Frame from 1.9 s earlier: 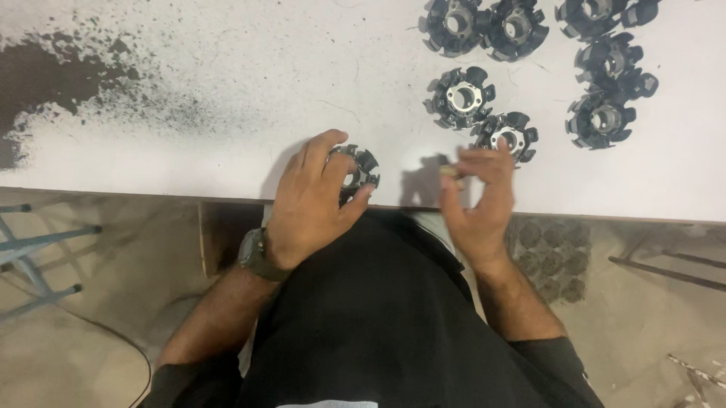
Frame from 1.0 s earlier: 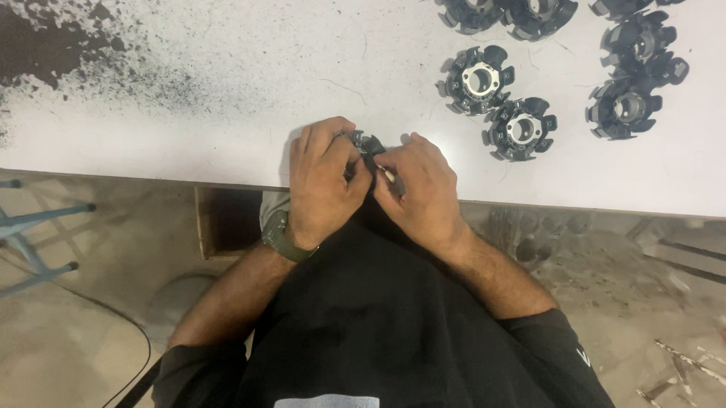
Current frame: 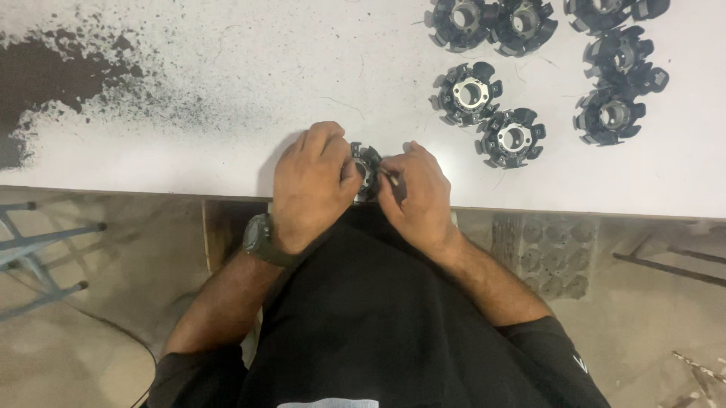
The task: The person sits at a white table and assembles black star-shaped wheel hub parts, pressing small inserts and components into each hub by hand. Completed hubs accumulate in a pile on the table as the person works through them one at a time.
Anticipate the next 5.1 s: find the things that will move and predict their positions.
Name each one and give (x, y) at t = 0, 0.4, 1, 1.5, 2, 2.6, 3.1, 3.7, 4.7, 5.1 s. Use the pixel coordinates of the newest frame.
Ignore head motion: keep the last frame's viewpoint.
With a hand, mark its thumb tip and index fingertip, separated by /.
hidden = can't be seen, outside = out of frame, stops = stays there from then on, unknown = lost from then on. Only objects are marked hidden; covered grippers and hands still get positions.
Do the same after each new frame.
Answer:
small blade with cream handle: (389, 175) (386, 172) hidden hidden hidden (429, 164) stops
black star-shaped hub: (357, 172) (356, 174) (361, 177) (360, 178) (360, 177) (365, 178) (467, 104) hidden hidden hidden
black star-shaped hub: (512, 138) (512, 138) (512, 138) (512, 138) (512, 138) (517, 136) (637, 130) hidden hidden hidden
black star-shaped hub: (521, 25) (521, 25) (521, 25) (521, 25) (521, 25) (521, 25) (521, 25) (544, 6) hidden hidden
black star-shaped hub: (618, 58) (618, 58) (618, 58) (618, 58) (618, 58) (618, 58) (618, 58) (618, 58) (640, 54) (620, 126)
left hand: (351, 164)/(347, 152) (350, 179)/(354, 165) (348, 173)/(348, 163) (345, 181)/(347, 167) (344, 180)/(345, 170) (389, 207)/(385, 135) (470, 138)/(499, 80) (456, 56)/outside (515, 33)/outside (588, 48)/(577, 18)
right hand: (383, 177)/(387, 166) (379, 176)/(383, 162) (373, 187)/(374, 172) (372, 189)/(371, 176) (370, 187)/(370, 175) (445, 165)/(469, 150) (569, 148)/(606, 142) (502, 46)/(544, 10) (567, 81)/(601, 57) (544, 157)/(562, 143)

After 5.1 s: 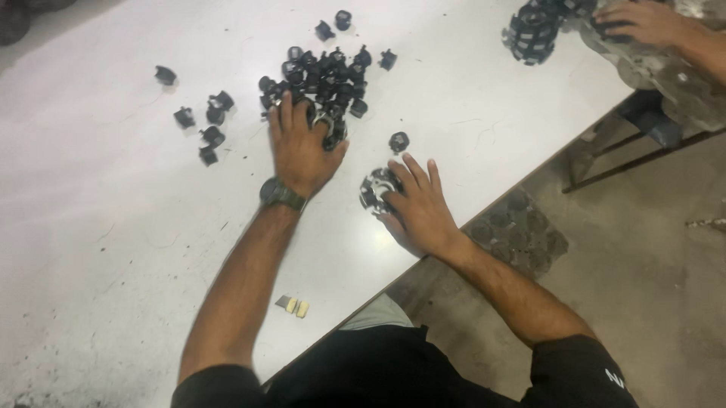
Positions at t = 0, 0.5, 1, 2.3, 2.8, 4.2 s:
small blade with cream handle: (293, 306) (293, 306) (293, 306) (265, 388) (303, 283) (286, 336)
black star-shaped hub: (382, 192) (488, 114) (488, 114) (488, 114) hidden hidden
black star-shaped hub: (324, 126) (453, 141) (453, 66) (453, 66) hidden hidden
black star-shaped hub: hidden hidden hidden (199, 336) (232, 319) (268, 332)
left hand: (347, 143)/(327, 132) (451, 185)/(455, 134) (164, 374)/(144, 365) (220, 346)/(191, 295) (266, 324)/(193, 299) (271, 334)/(262, 328)
right hand: (385, 219)/(389, 201) (506, 143)/(550, 107) (343, 282)/(341, 264) (274, 389)/(274, 379) (321, 276)/(323, 260) (294, 328)/(287, 321)

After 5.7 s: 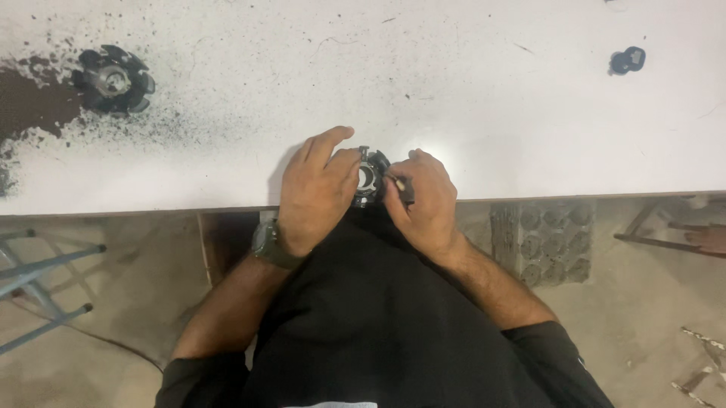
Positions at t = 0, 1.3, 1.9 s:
small blade with cream handle: (399, 184) hidden (531, 101)
black star-shaped hub: (364, 177) (371, 185) (509, 105)
black star-shaped hub: (113, 80) (113, 80) (168, 106)
left hand: (358, 166)/(357, 152) (360, 185)/(358, 177) (195, 149)/(83, 64)
right hand: (390, 179)/(394, 170) (379, 194)/(379, 185) (527, 102)/(539, 97)

